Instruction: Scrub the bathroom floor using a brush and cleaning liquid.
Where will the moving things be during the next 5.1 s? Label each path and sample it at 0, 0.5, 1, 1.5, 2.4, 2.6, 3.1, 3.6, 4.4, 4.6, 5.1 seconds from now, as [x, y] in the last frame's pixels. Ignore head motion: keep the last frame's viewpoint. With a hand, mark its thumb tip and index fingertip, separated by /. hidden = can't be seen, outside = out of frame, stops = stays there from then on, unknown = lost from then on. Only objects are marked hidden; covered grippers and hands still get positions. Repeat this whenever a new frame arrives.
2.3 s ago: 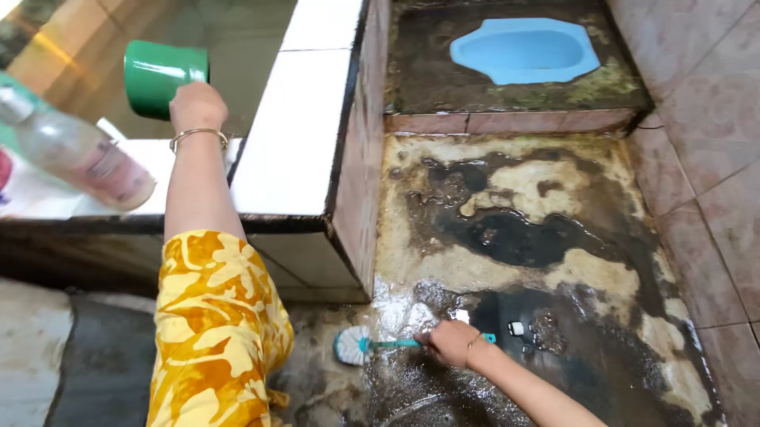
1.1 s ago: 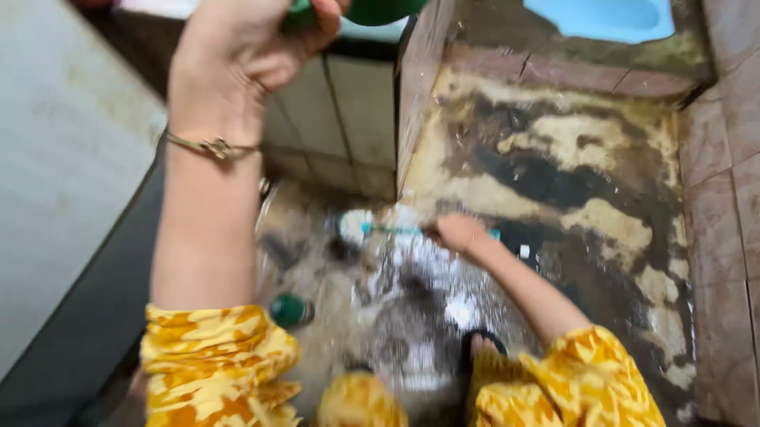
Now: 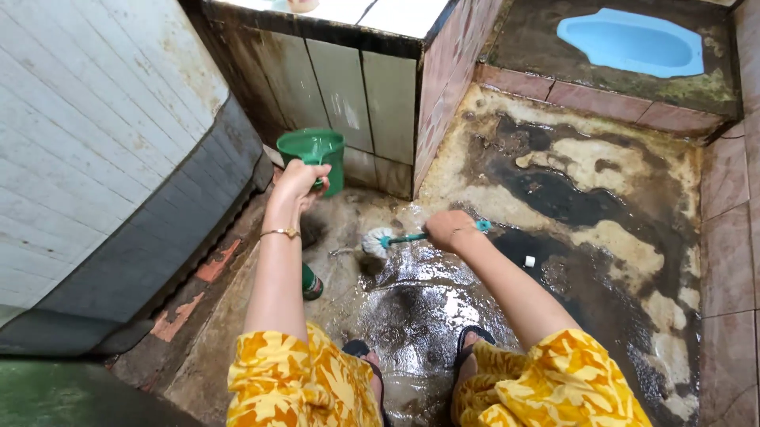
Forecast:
green plastic water dipper: [313, 157] [322, 181] [284, 113] [287, 186] [301, 176] [305, 176] [351, 144] [301, 186] [278, 174] [261, 168] [236, 170]
teal long-handled scrub brush: [412, 237] [421, 246] [415, 258] [421, 236] [464, 189] [465, 161] [435, 185] [448, 184] [420, 134] [446, 199] [442, 198]
left hand: [328, 166]/[322, 169] [317, 198]/[311, 199] [294, 121]/[292, 119] [302, 194]/[300, 194] [319, 213]/[314, 203] [321, 213]/[317, 205] [374, 182]/[355, 168] [331, 198]/[330, 201] [300, 201]/[296, 201] [284, 196]/[283, 199] [269, 197]/[267, 200]
right hand: [434, 240]/[436, 240] [443, 246]/[447, 246] [435, 255]/[442, 258] [443, 237]/[444, 238] [500, 201]/[478, 185] [504, 191]/[482, 170] [468, 194]/[450, 182] [483, 189]/[460, 174] [454, 168]/[438, 152] [473, 202]/[452, 192] [469, 199]/[448, 190]

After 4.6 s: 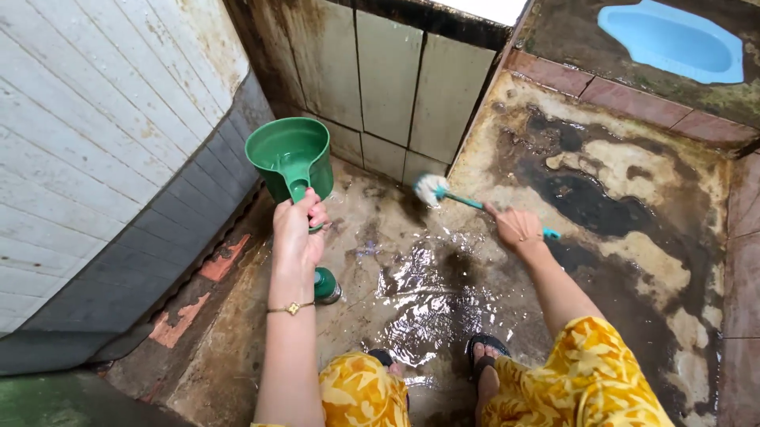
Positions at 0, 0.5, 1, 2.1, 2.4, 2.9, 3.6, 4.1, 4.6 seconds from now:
green plastic water dipper: [290, 158] [265, 160] [269, 159] [304, 155] [308, 157] [321, 162] [292, 153] [286, 149] [288, 156]
teal long-handled scrub brush: [473, 204] [468, 203] [483, 206] [495, 150] [484, 212] [453, 197] [396, 197] [385, 203] [398, 195]
left hand: [313, 191]/[312, 195] [298, 192]/[296, 196] [301, 197]/[296, 202] [328, 201]/[323, 202] [335, 203]/[333, 202] [345, 206]/[342, 203] [323, 198]/[317, 199] [318, 192]/[310, 189] [327, 195]/[313, 191]
right hand: [501, 210]/[479, 197] [497, 207]/[475, 195] [515, 213]/[492, 199] [531, 182]/[514, 164] [512, 219]/[500, 209] [479, 205]/[465, 195] [410, 213]/[413, 214] [396, 217]/[398, 220] [413, 208]/[417, 205]

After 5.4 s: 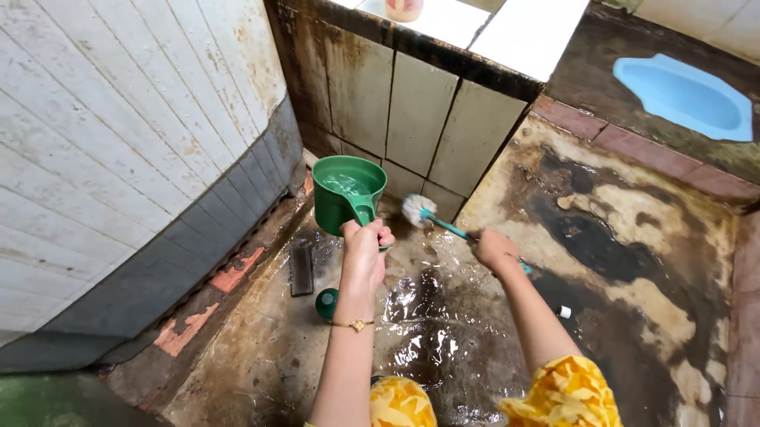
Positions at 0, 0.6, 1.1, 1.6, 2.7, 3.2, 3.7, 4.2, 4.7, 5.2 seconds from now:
green plastic water dipper: [348, 193] [394, 180] [358, 143] [307, 190] [525, 24] [538, 1] [541, 18] stops
teal long-handled scrub brush: [452, 229] [439, 217] [448, 208] [394, 143] [466, 256] [446, 237] [449, 228] [410, 199] [410, 244] [420, 249]
green Wipol cleaner bottle: [328, 305] [328, 305] [328, 305] [328, 305] [328, 305] [328, 305] [328, 305] [333, 283] [341, 121] [378, 101]
left hand: [379, 220]/[369, 218] [407, 223]/[407, 220] [378, 163]/[376, 165] [324, 211]/[321, 211] [594, 63]/[587, 76] [570, 10]/[582, 24] [367, 369]/[347, 380] [354, 299]/[331, 286] [324, 106]/[339, 112] [370, 94]/[383, 93]
right hand: [469, 242]/[468, 236] [455, 236]/[450, 222] [470, 228]/[464, 215] [432, 181]/[417, 159] [473, 261]/[470, 254] [464, 250]/[460, 242] [468, 246]/[469, 234] [433, 224]/[433, 211] [429, 252]/[424, 244] [432, 255]/[425, 247]

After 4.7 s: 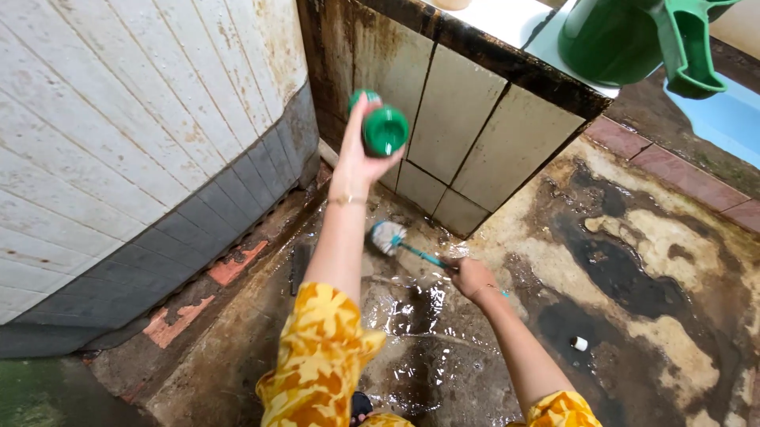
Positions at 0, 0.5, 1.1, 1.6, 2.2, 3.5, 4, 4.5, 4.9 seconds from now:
teal long-handled scrub brush: [427, 257] [437, 264] [442, 244] [418, 237] [419, 236] [412, 177] [395, 193] [400, 198] [391, 108]
green Wipol cleaner bottle: [380, 123] [423, 109] [408, 126] [421, 108] [431, 109] [410, 110] [373, 99] [384, 97] [389, 91]
left hand: [363, 102]/[377, 109] [416, 97]/[429, 97] [396, 106]/[422, 103] [416, 92]/[451, 86] [432, 93]/[453, 89] [411, 88]/[436, 85] [384, 83]/[415, 77] [381, 81]/[414, 72] [392, 81]/[421, 73]
right hand: [447, 269]/[441, 259] [449, 273]/[442, 263] [453, 260]/[453, 249] [461, 272]/[466, 269] [459, 271]/[466, 269] [463, 231]/[460, 224] [435, 195]/[438, 192] [434, 212]/[442, 214] [416, 174]/[422, 168]

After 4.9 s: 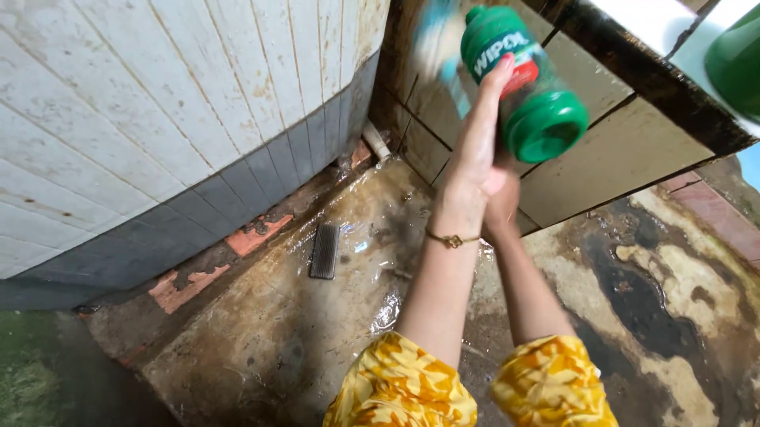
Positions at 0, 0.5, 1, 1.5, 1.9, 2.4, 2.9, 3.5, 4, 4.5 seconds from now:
teal long-handled scrub brush: [461, 97] [513, 87] [455, 116] [460, 181] [465, 151] [570, 99] [552, 114] [559, 119] [552, 103] [557, 105]
green Wipol cleaner bottle: [522, 84] [421, 137] [366, 255] [366, 262] stops
left hand: [499, 70]/[525, 64] [423, 166]/[394, 131] [372, 266]/[350, 244] [344, 264]/[340, 250] [421, 101]/[414, 96] [432, 120]/[426, 123] [426, 91]/[412, 74] [456, 115]/[448, 109] [458, 109]/[449, 100] [445, 108]/[435, 99]
right hand: [476, 173]/[481, 167] [516, 140]/[518, 120] [472, 159]/[474, 141] [473, 201]/[476, 192] [480, 175]/[482, 169] [603, 142]/[583, 109] [572, 154]/[564, 125] [585, 151]/[572, 121] [577, 139]/[569, 109] [581, 141]/[575, 109]

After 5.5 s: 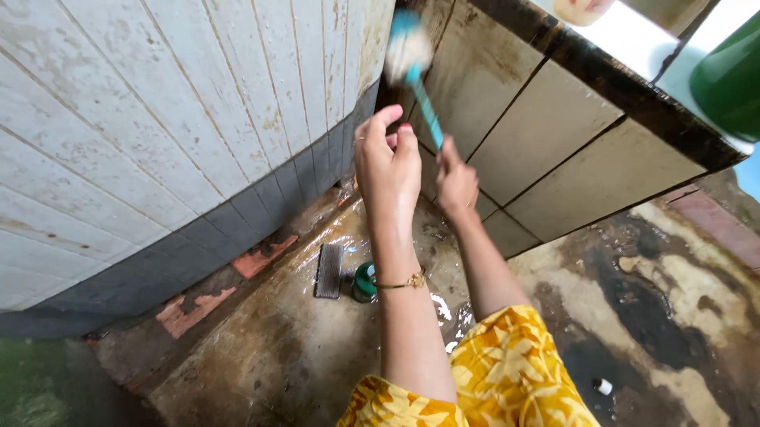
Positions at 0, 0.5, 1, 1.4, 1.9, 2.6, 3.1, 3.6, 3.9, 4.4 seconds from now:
teal long-handled scrub brush: [430, 119] [408, 157] [415, 142] [422, 127] [425, 127] [452, 140] [581, 159] [453, 127] [422, 181] [411, 107]
left hand: [406, 122]/[397, 105] [388, 125]/[380, 104] [423, 165]/[421, 158] [426, 151]/[431, 141] [429, 154]/[432, 143] [461, 158]/[460, 150] [599, 187]/[588, 181] [454, 141]/[461, 144] [413, 166]/[415, 174] [417, 114]/[423, 121]
right hand: [443, 160]/[445, 136] [416, 190]/[407, 182] [425, 167]/[416, 164] [433, 154]/[423, 140] [434, 162]/[427, 144] [474, 202]/[475, 177] [628, 246]/[611, 221] [487, 219]/[489, 192] [442, 224]/[449, 196] [468, 207]/[474, 179]

